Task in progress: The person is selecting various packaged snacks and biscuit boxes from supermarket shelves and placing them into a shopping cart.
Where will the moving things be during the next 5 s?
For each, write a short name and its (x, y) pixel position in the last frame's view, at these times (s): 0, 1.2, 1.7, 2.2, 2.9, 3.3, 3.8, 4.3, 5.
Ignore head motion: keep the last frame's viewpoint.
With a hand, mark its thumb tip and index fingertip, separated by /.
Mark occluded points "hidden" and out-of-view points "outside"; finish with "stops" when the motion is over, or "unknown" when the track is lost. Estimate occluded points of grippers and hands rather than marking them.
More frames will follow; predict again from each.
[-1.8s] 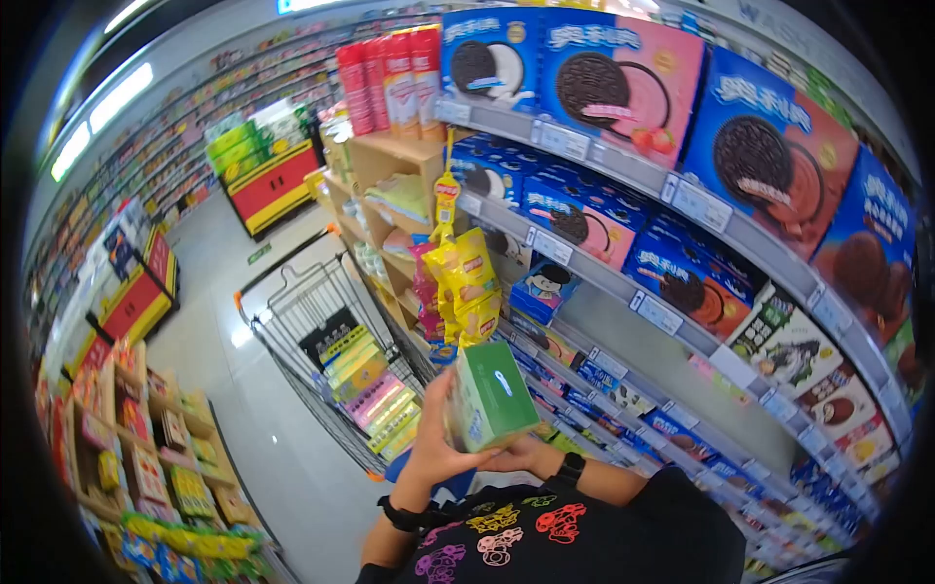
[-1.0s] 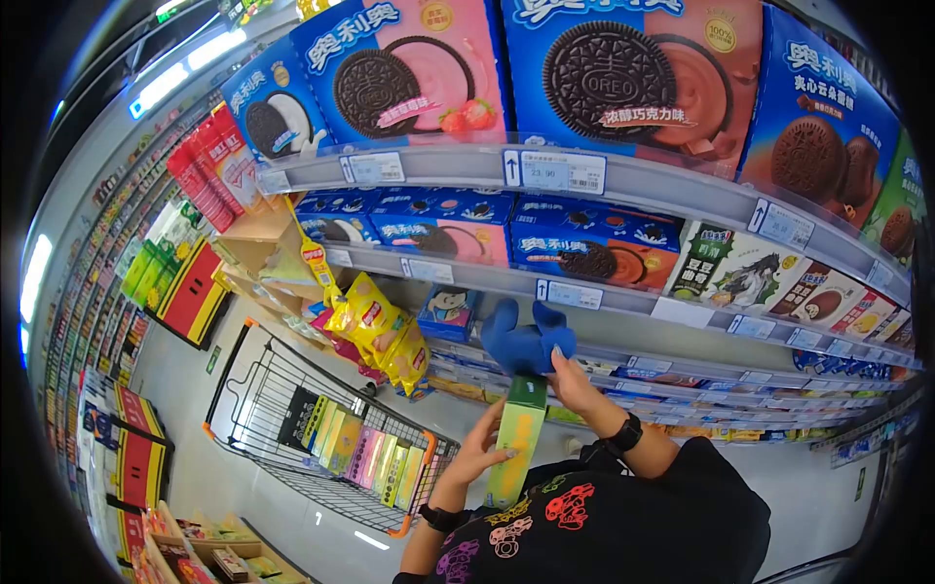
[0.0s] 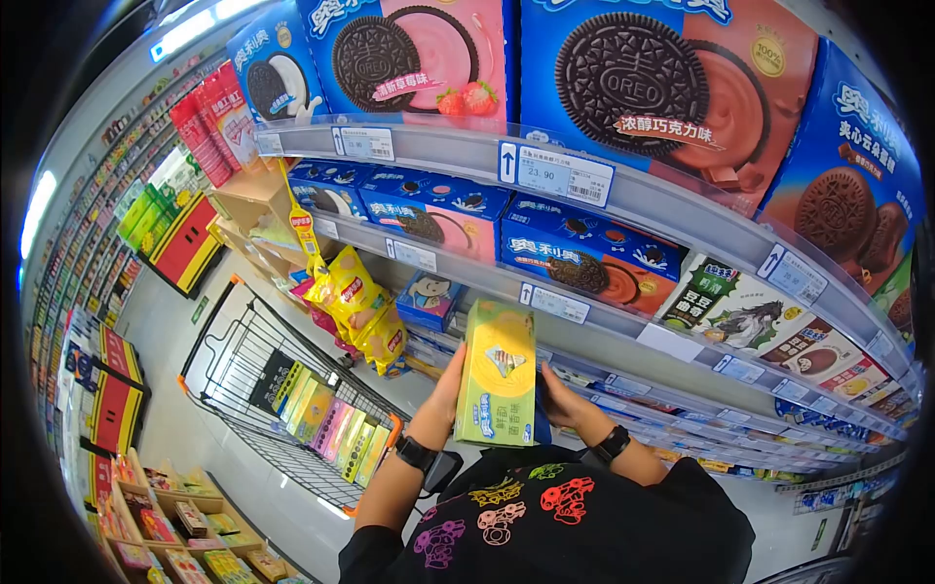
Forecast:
green and yellow Oreo box: (498, 372) (485, 322) (487, 308) stops
green and yellow Oreo box: (310, 406) (310, 406) (310, 406) (310, 406) (310, 406) (310, 406) (310, 407) (254, 428) (298, 468)
blue cloth: (542, 423) (500, 391) (493, 391) (399, 472) (308, 427) (290, 361) (329, 372) (266, 394) (282, 400)
left hand: (465, 344)/(497, 344) (458, 330)/(469, 325) (446, 345)/(454, 338) (341, 459)/(347, 453) (282, 444)/(288, 445) (281, 429)/(288, 446) (295, 421)/(294, 425) (248, 457)/(215, 450) (287, 505)/(223, 487)
right hand: (537, 362)/(510, 369) (498, 358)/(487, 364) (483, 367)/(477, 366) (394, 474)/(403, 462) (292, 409)/(302, 406) (289, 363)/(299, 367) (321, 375)/(330, 385) (283, 396)/(277, 405) (322, 397)/(310, 404)

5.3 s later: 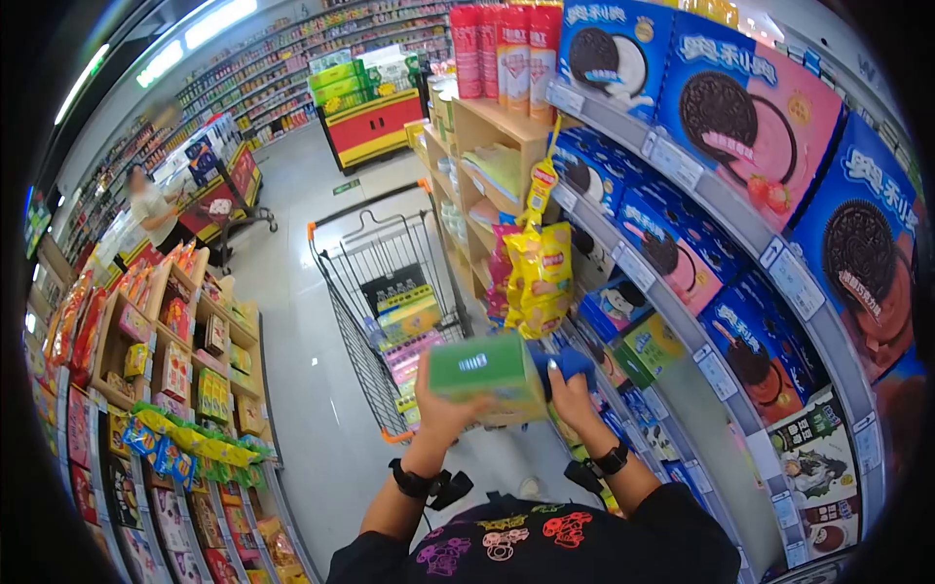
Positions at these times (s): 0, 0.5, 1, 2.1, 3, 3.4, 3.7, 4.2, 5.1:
green and yellow Oreo box: (486, 380) (550, 369) (546, 369) (521, 386) (585, 397) (489, 477) (436, 519) outside outside
blue cloth: (565, 366) (612, 340) (599, 346) (610, 385) (569, 477) (532, 450) (466, 512) outside outside
left hand: (495, 395)/(452, 344) (565, 379)/(534, 345) (559, 387)/(528, 361) (508, 406)/(473, 362) (536, 375)/(550, 358) (455, 448)/(444, 417) (413, 530)/(402, 488) outside/(331, 559) outside
right hand: (549, 366)/(545, 356) (595, 395)/(595, 350) (585, 390)/(583, 350) (601, 414)/(594, 381) (608, 435)/(578, 425) (516, 496)/(512, 452) (459, 540)/(445, 505) outside outside

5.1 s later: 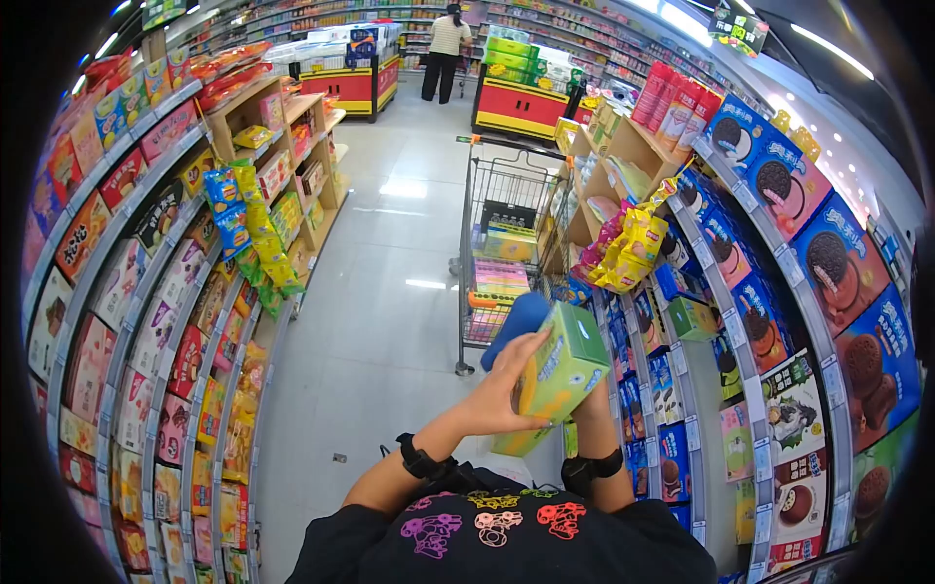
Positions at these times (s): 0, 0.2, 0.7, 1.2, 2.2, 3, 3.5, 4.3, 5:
green and yellow Oreo box: (552, 377) (541, 365) (586, 392) (536, 385) (529, 342) (529, 377) (549, 382) (685, 390) (700, 354)
blue cloth: (517, 327) (475, 343) (538, 341) (573, 421) (586, 383) (586, 325) (563, 422) (664, 431) (693, 367)
left hand: (548, 423)/(545, 333) (544, 409)/(525, 316) (558, 443)/(572, 343) (513, 434)/(530, 347) (524, 365)/(489, 316) (533, 406)/(537, 359) (555, 398)/(548, 341) (687, 375)/(690, 370) (699, 335)/(699, 343)
right hand: (593, 350)/(565, 335) (560, 351)/(537, 339) (602, 361)/(579, 350) (574, 406)/(557, 402) (543, 397)/(564, 367) (561, 370)/(560, 350) (569, 404)/(545, 396) (687, 408)/(677, 404) (703, 369)/(703, 367)

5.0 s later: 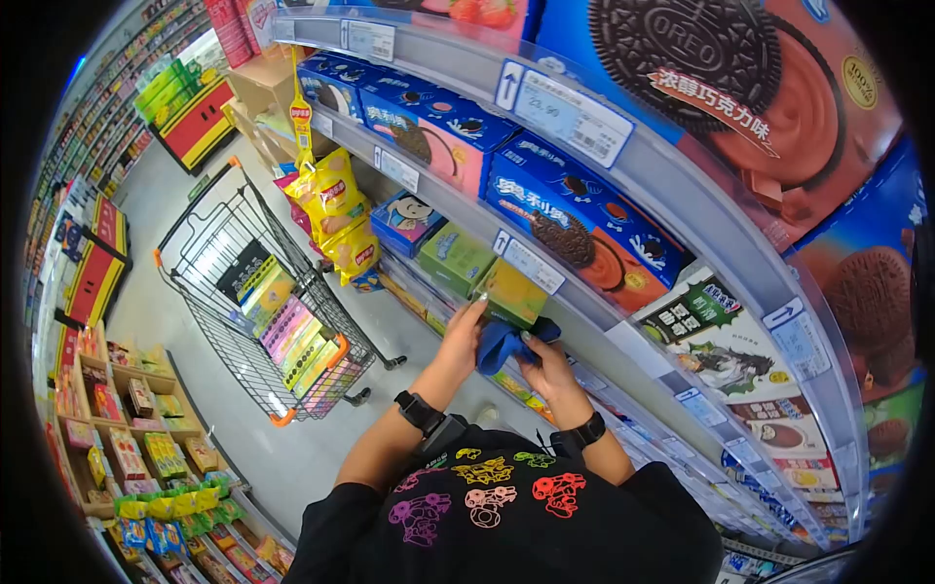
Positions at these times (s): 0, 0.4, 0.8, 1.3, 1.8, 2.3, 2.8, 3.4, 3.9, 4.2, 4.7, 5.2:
pink Oreo box: hidden hidden (303, 384) (303, 384) (321, 381) (324, 379) (295, 378) (198, 315) (143, 349) (138, 397) (169, 476) (308, 533)
blue cloth: (511, 343) (440, 378) (302, 375) (330, 369) (333, 366) (345, 369) (347, 362) (217, 344) (138, 353) (139, 400) (190, 499) (396, 512)
left hand: (482, 301)/(496, 294) (404, 337)/(420, 329) (274, 351)/(285, 348) (281, 372)/(286, 376) (304, 391)/(308, 403) (301, 386)/(303, 396) (273, 366)/(266, 381) (219, 351)/(196, 327) (195, 400)/(180, 388) (202, 432)/(163, 441) (221, 500)/(185, 507) (344, 566)/(318, 557)
right hand: (528, 335)/(528, 321) (443, 370)/(439, 360) (298, 359)/(299, 356) (322, 349)/(328, 346) (322, 351)/(334, 350) (335, 351)/(346, 354) (342, 348)/(343, 348) (222, 341)/(224, 342) (154, 348)/(153, 349) (147, 385)/(144, 385) (177, 448)/(169, 449) (389, 548)/(367, 534)

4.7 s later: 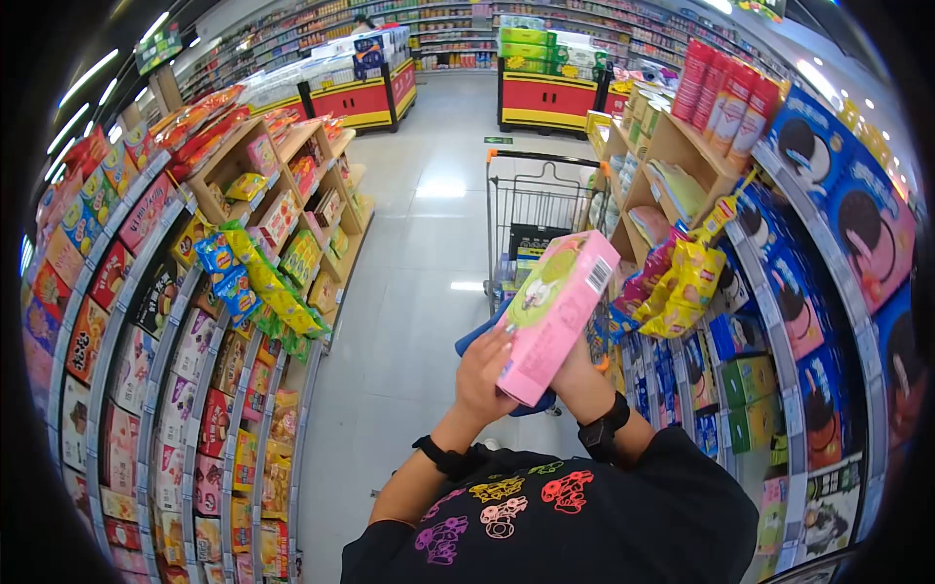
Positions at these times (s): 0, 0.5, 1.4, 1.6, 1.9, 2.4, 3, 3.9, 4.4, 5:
pink Oreo box: (555, 314) (618, 465) outside outside outside outside outside (710, 568) outside (733, 573)
blue cloth: (479, 340) (670, 494) outside outside outside outside outside (800, 546) (790, 574) outside
left hand: (531, 375)/(506, 345) (576, 514)/(549, 491) outside outside outside outside (615, 560)/(611, 517) outside/(704, 544) outside/(730, 537) outside/(734, 533)
right hand: (557, 304)/(535, 294) (616, 523)/(628, 499) outside outside outside outside (627, 572)/(599, 572) outside/(794, 540) outside/(782, 578) (746, 545)/(735, 523)

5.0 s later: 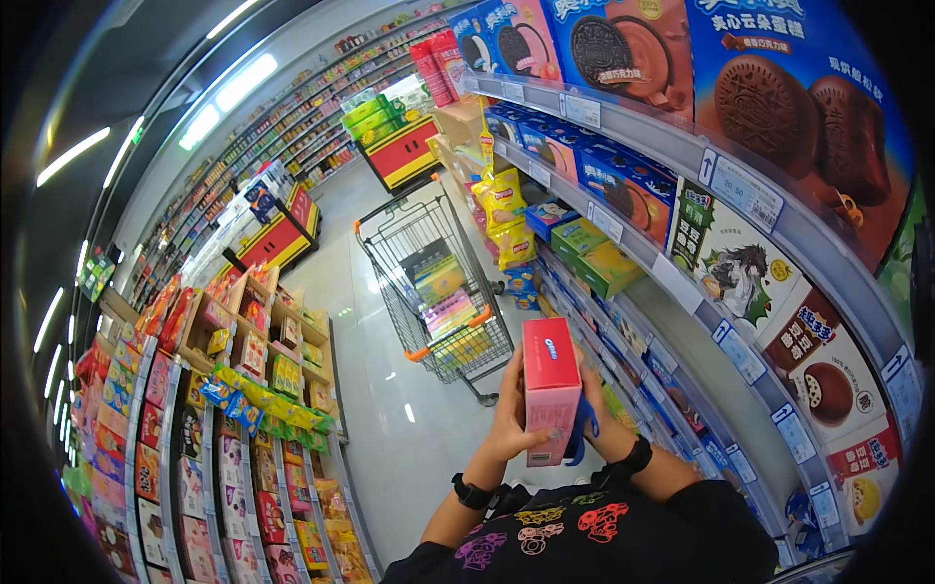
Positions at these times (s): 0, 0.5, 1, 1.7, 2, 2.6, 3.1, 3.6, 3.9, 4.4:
pink Oreo box: (551, 388) (526, 386) (567, 371) (571, 401) (524, 428) (487, 397) (460, 404) (467, 411) (482, 423) (508, 435)
blue cloth: (583, 425) (575, 439) (564, 463) (628, 371) (562, 371) (525, 388) (501, 411) (497, 451) (496, 461) (471, 407)
left hand: (555, 431)/(524, 349) (537, 408)/(500, 357) (578, 422)/(525, 358) (571, 431)/(556, 359) (517, 454)/(531, 377) (463, 389)/(502, 367) (443, 382)/(463, 363) (454, 377)/(479, 389) (480, 390)/(500, 403) (496, 394)/(504, 389)
right hand: (583, 358)/(552, 344) (556, 388)/(541, 395) (561, 407)/(545, 408) (651, 375)/(650, 348) (576, 396)/(570, 363) (526, 344)/(528, 317) (496, 352)/(490, 355) (496, 388)/(498, 379) (504, 401)/(506, 400) (539, 414)/(546, 401)

